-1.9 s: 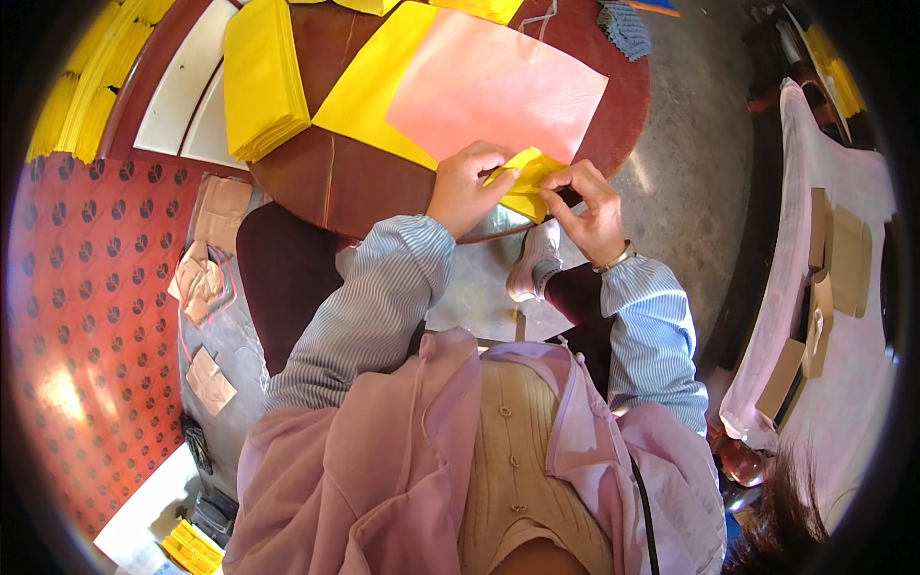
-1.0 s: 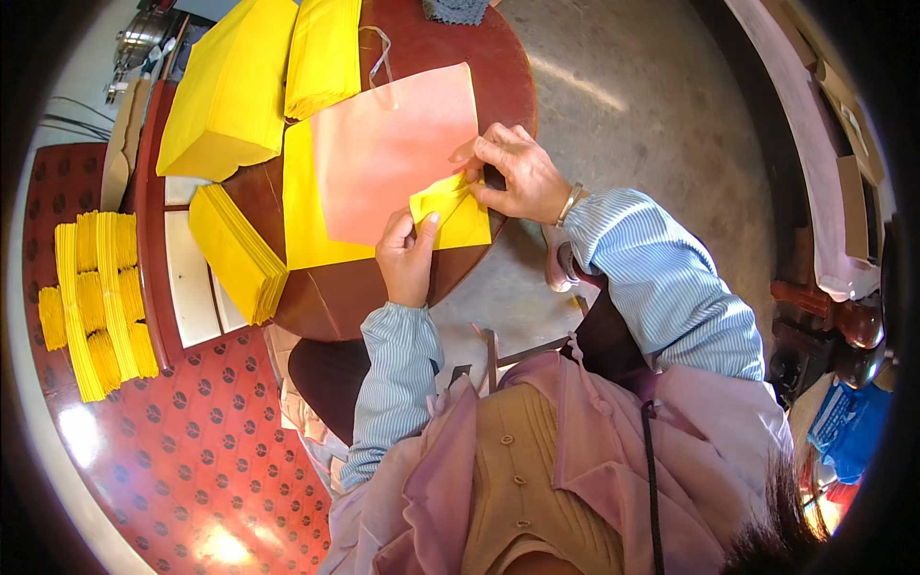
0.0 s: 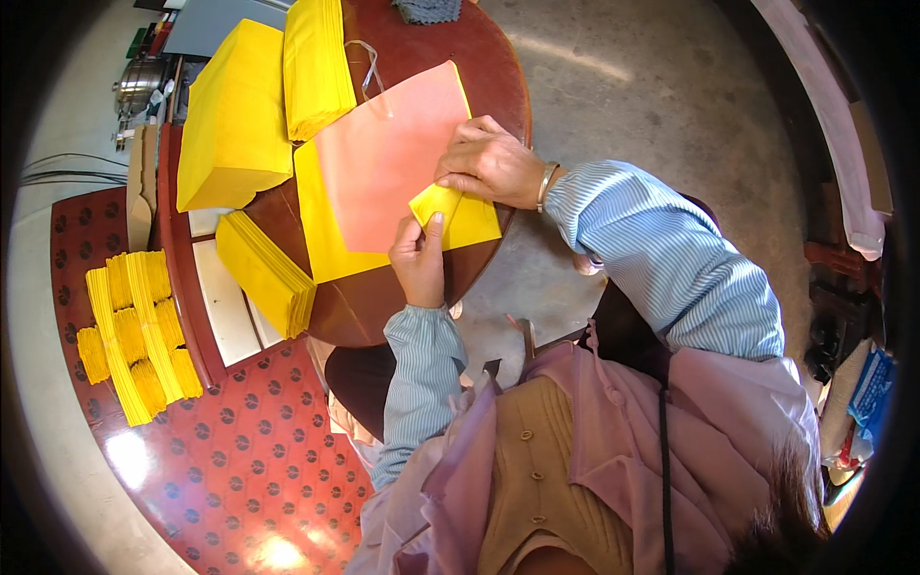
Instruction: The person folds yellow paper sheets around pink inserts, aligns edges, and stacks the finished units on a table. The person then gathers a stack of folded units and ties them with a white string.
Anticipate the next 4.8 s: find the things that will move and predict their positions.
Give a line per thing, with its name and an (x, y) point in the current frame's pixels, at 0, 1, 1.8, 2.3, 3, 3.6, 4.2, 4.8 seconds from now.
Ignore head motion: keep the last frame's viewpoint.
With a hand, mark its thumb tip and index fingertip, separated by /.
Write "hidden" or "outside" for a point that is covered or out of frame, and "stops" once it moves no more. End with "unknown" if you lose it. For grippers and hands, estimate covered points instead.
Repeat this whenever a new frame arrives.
left hand: (437, 217)/(437, 210) (425, 197)/(425, 183) (413, 192)/(418, 182) (421, 191)/(421, 184) (417, 190)/(423, 185) (436, 189)/(446, 207) (446, 191)/(453, 211) (452, 188)/(456, 190)
right hand: (451, 195)/(443, 178) (453, 187)/(429, 172) (450, 189)/(431, 177) (438, 188)/(434, 179) (443, 184)/(440, 176) (485, 168)/(494, 161) (506, 204)/(503, 199) (488, 196)/(495, 187)

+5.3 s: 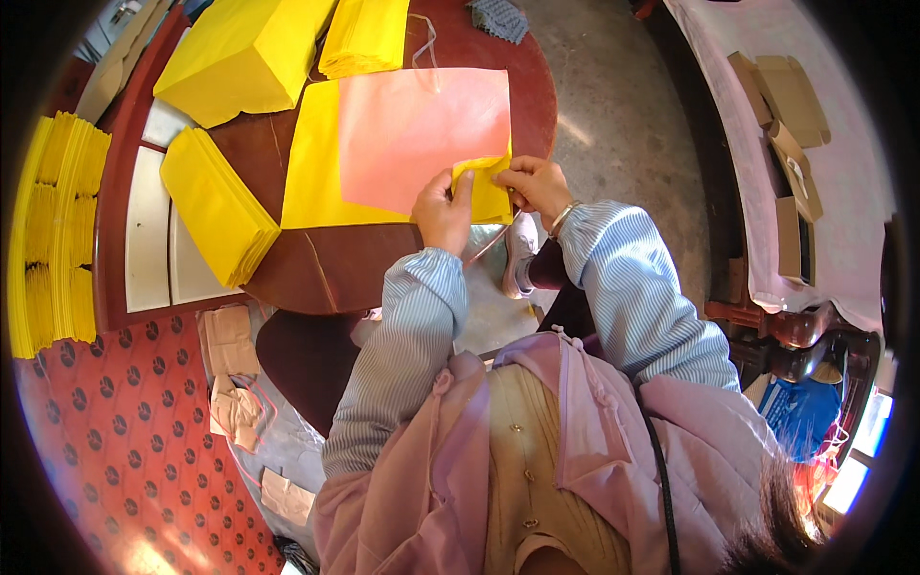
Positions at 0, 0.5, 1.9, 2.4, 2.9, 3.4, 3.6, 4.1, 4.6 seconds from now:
left hand: (468, 172)/(462, 170) (464, 170)/(459, 171) (481, 210)/(480, 181) (481, 228)/(490, 194) (477, 199)/(469, 187) (478, 198)/(471, 187) (478, 198)/(472, 188) (475, 206)/(474, 191) (485, 205)/(479, 190)
right hand: (493, 175)/(497, 176) (496, 182)/(508, 185) (531, 160)/(518, 149) (495, 42)/(502, 26) (515, 218)/(511, 207) (514, 216)/(504, 206) (511, 212)/(505, 204) (503, 206)/(501, 197) (498, 206)/(495, 197)

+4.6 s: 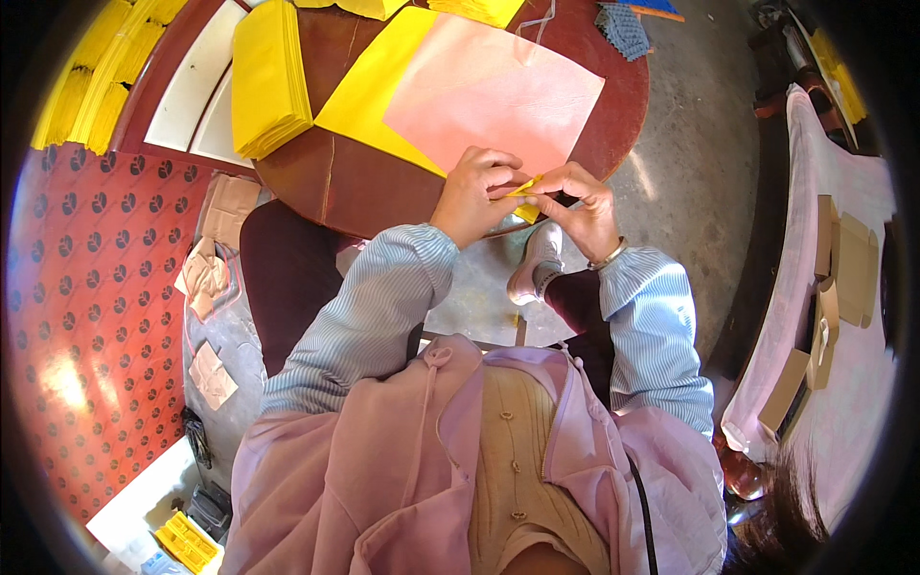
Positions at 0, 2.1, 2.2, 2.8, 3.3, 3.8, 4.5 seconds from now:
right hand: (531, 202)/(532, 190) (539, 206)/(540, 197) (538, 205)/(541, 196) (534, 200)/(538, 192) (536, 190)/(540, 184) (545, 220)/(537, 204) (539, 209)/(544, 198)

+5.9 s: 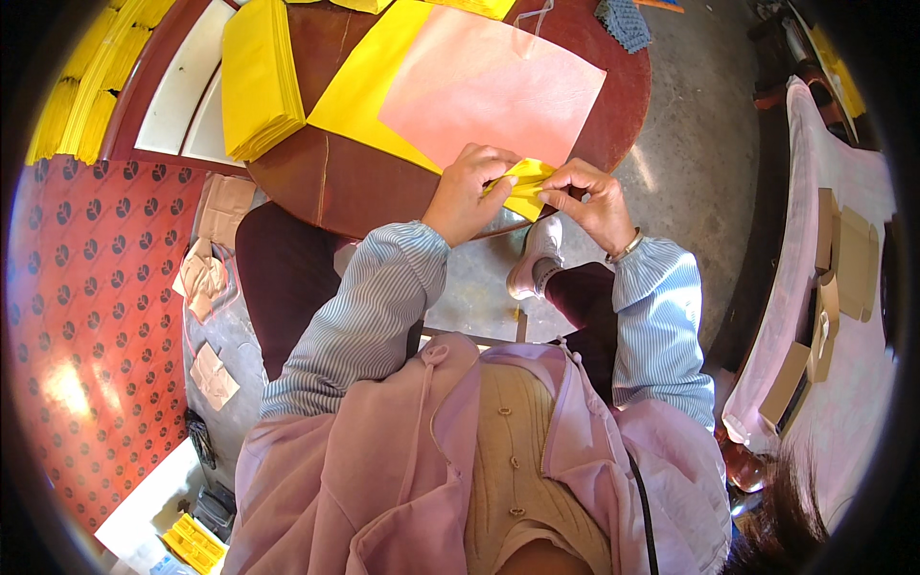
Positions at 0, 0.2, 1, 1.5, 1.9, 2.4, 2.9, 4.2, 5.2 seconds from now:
left hand: (510, 182)/(512, 171) (509, 180)/(511, 169) (520, 191)/(522, 175) (519, 196)/(522, 178) (517, 180)/(515, 168) (514, 173)/(511, 164) (506, 184)/(511, 173) (516, 205)/(517, 176) (511, 181)/(509, 164)
right hand: (541, 198)/(541, 190) (541, 199)/(542, 192) (532, 174)/(534, 163) (623, 49)/(628, 42) (586, 153)/(593, 155) (545, 220)/(540, 207) (538, 207)/(542, 198) (539, 198)/(543, 191) (542, 179)/(544, 164)

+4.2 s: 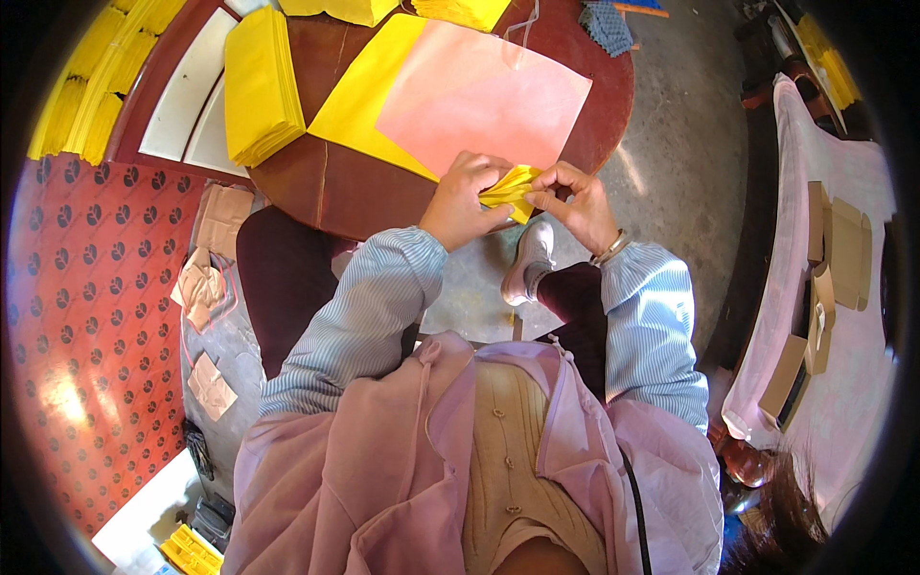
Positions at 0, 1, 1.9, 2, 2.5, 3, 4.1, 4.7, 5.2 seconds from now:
left hand: (507, 206)/(507, 178) (502, 183)/(499, 167) (499, 181)/(501, 167) (498, 186)/(503, 169) (504, 198)/(515, 180) (509, 199)/(517, 170) (354, 117)/(331, 75) (346, 127)/(316, 84) (341, 128)/(312, 86)
right hand: (529, 198)/(532, 192) (531, 180)/(532, 166) (528, 211)/(528, 199) (527, 209)/(527, 198) (524, 202)/(532, 170) (541, 208)/(533, 178) (551, 174)/(572, 145) (554, 165)/(590, 141) (551, 155)/(586, 136)

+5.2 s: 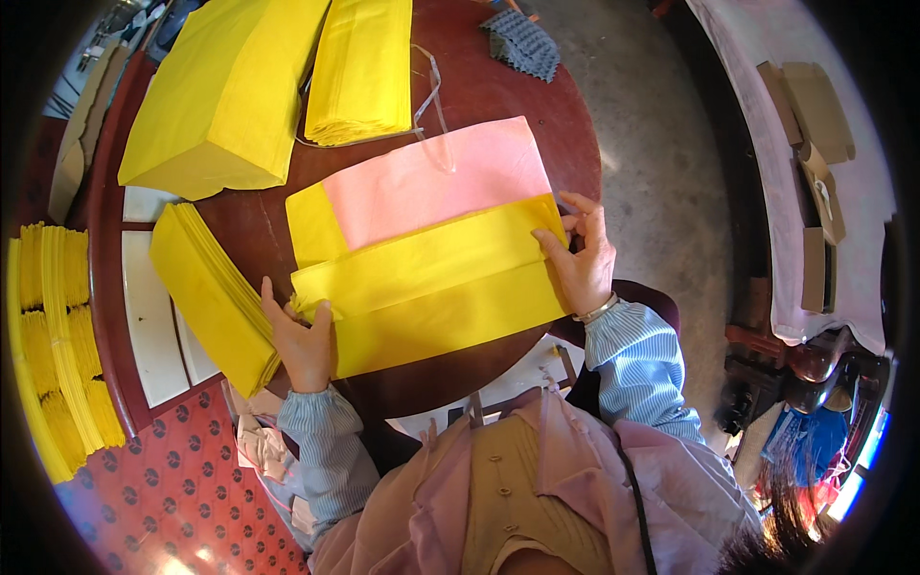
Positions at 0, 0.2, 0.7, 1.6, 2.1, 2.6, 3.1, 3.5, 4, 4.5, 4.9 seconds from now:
yellow paper sheets with pink insert: (424, 223) (421, 223) (416, 222) (420, 218) (423, 216) (414, 216) (415, 217) (411, 211) (414, 254) (434, 262) (457, 263)
right hand: (537, 235)/(562, 198) (543, 232)/(565, 197) (548, 225)/(565, 195) (555, 261)/(560, 239) (475, 276)/(485, 218) (500, 241)/(500, 185) (494, 238)/(497, 180) (488, 239)/(491, 181) (558, 194)/(525, 155) (542, 251)/(511, 243) (556, 292)/(556, 246)

